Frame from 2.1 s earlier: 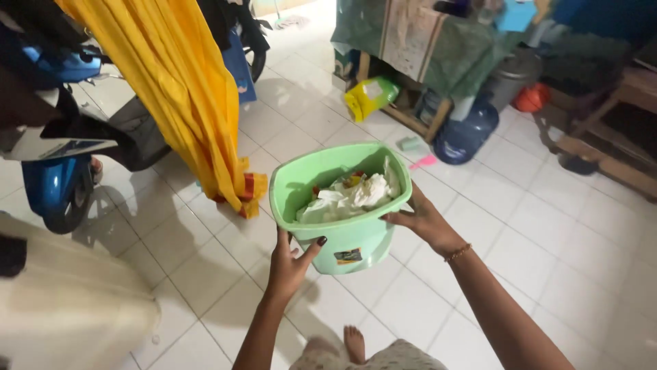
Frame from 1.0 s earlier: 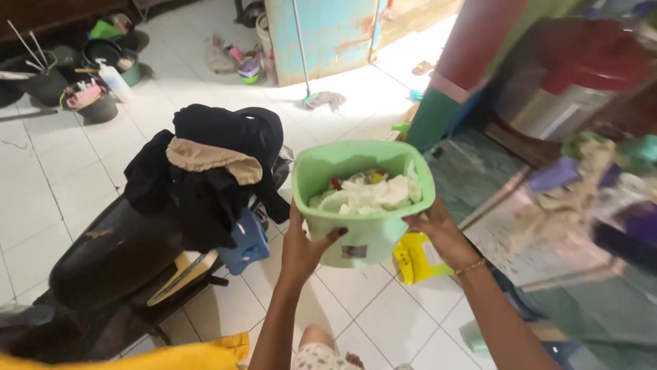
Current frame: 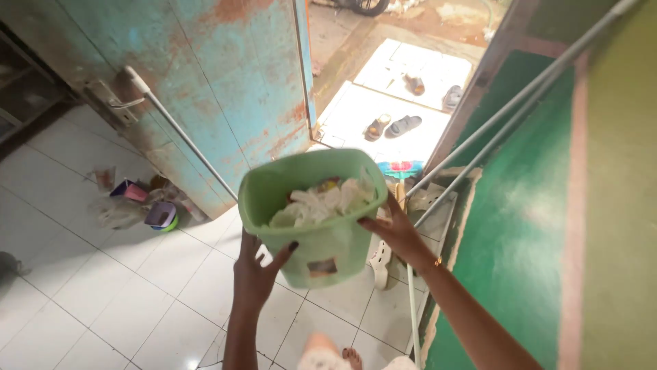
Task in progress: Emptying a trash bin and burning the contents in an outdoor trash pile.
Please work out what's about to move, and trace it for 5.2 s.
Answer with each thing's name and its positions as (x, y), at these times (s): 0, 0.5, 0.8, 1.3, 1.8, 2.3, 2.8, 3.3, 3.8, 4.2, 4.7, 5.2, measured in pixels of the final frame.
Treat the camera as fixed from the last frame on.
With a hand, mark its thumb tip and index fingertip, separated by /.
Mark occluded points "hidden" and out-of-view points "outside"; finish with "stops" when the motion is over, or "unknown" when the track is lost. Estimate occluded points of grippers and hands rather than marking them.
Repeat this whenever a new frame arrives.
light green plastic trash bin: (315, 218) (340, 55) (376, 8) outside outside outside outside outside outside outside outside outside
bunch of crumpled tissues, plastic and wrappers: (322, 202) (347, 47) (383, 1) outside outside outside outside outside outside outside outside outside
left hand: (293, 248)/(255, 216) (319, 63)/(298, 37) (356, 10)/outside outside outside outside outside outside outside outside outside outside
right hand: (364, 223)/(377, 184) (370, 68)/(387, 54) (400, 20)/(417, 13) outside outside outside outside outside outside outside outside outside

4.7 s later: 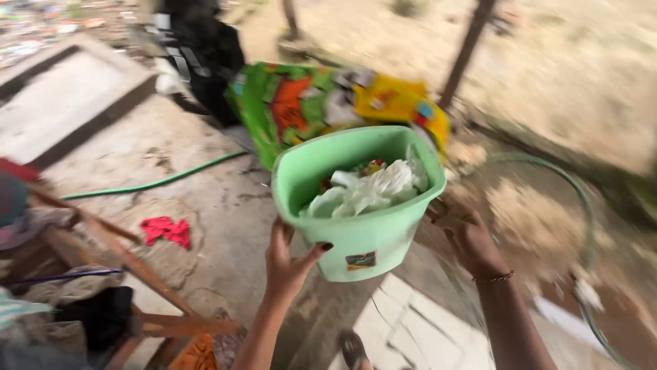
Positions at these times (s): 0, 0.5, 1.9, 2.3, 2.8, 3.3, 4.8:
light green plastic trash bin: (358, 201) (182, 93) outside outside outside outside outside
bunch of crumpled tissues, plastic and wrappers: (368, 189) (199, 100) outside outside outside outside outside
left hand: (330, 245)/(294, 204) (185, 134)/(131, 127) outside outside outside outside outside
right hand: (436, 225)/(424, 187) (234, 65)/(219, 60) outside outside outside outside outside

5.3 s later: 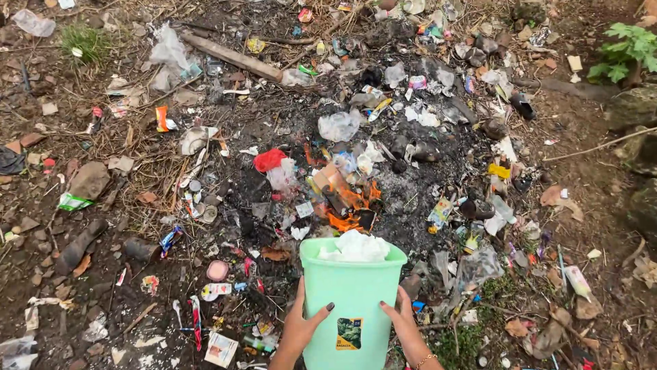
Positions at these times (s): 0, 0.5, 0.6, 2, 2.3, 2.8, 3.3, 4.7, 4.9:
light green plastic trash bin: (350, 306) (350, 279) (351, 277) (369, 255) (379, 268) (373, 332) outside outside outside
bunch of crumpled tissues, plastic and wrappers: (355, 248) (353, 230) (353, 223) (300, 201) (311, 202) stops
left hand: (329, 305)/(300, 275) (330, 263)/(306, 253) (330, 258)/(306, 249) (326, 224)/(318, 241) (330, 235)/(320, 255) (328, 319)/(314, 303) outside outside outside
right hand: (383, 299)/(397, 285) (377, 263)/(387, 254) (376, 258)/(385, 250) (406, 226)/(406, 226) (413, 230)/(418, 226) (419, 309)/(419, 289) outside outside outside

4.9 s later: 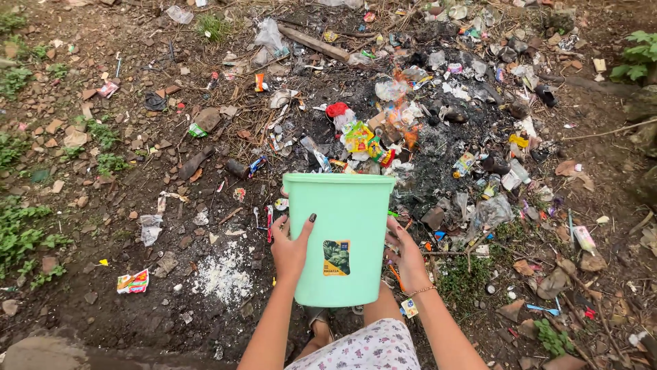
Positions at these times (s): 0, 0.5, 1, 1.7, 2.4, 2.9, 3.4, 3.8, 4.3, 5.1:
light green plastic trash bin: (338, 238) (343, 275) outside outside outside outside outside outside outside outside
left hand: (313, 222)/(284, 219) (292, 275)/(284, 278) outside outside outside outside outside outside outside outside
right hand: (399, 229)/(388, 219) (391, 254)/(377, 235) outside outside outside outside outside outside outside outside

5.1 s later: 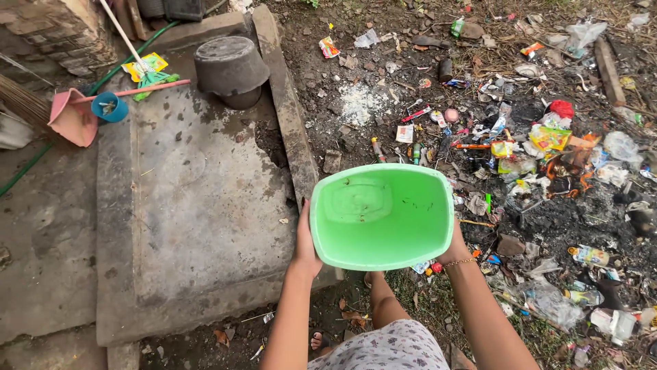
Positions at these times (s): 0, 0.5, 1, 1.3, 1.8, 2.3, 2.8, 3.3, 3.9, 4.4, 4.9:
light green plastic trash bin: (382, 217) (408, 221) (428, 211) (421, 202) (438, 173) (474, 159) (457, 137) (297, 91) (34, 117) outside outside
left hand: (306, 203)/(333, 202) (342, 197)/(349, 190) (363, 188)/(371, 177) (351, 184)/(358, 173) (383, 146)/(379, 151) (416, 124)/(418, 135) (402, 107)/(399, 116) (239, 121)/(250, 125) outside outside outside
right hand: (433, 202)/(415, 201) (461, 217)/(443, 212) (488, 214)/(471, 206) (477, 204)/(460, 197) (502, 177)/(483, 172) (544, 175)/(525, 169) (524, 143)/(504, 141) (339, 54)/(328, 66) (49, 60)/(51, 78) outside outside

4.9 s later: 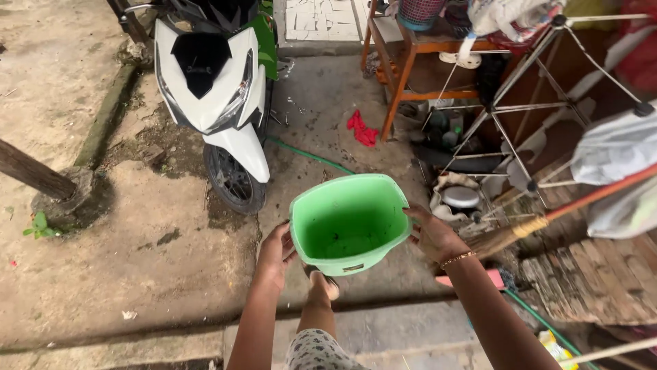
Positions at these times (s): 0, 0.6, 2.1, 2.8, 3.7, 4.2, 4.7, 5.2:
light green plastic trash bin: (350, 223) (330, 62) outside outside outside outside outside outside
left hand: (282, 224)/(291, 223) (288, 53)/(286, 62) outside outside outside outside outside outside
right hand: (406, 208)/(398, 204) (368, 59)/(364, 64) outside outside outside outside outside outside

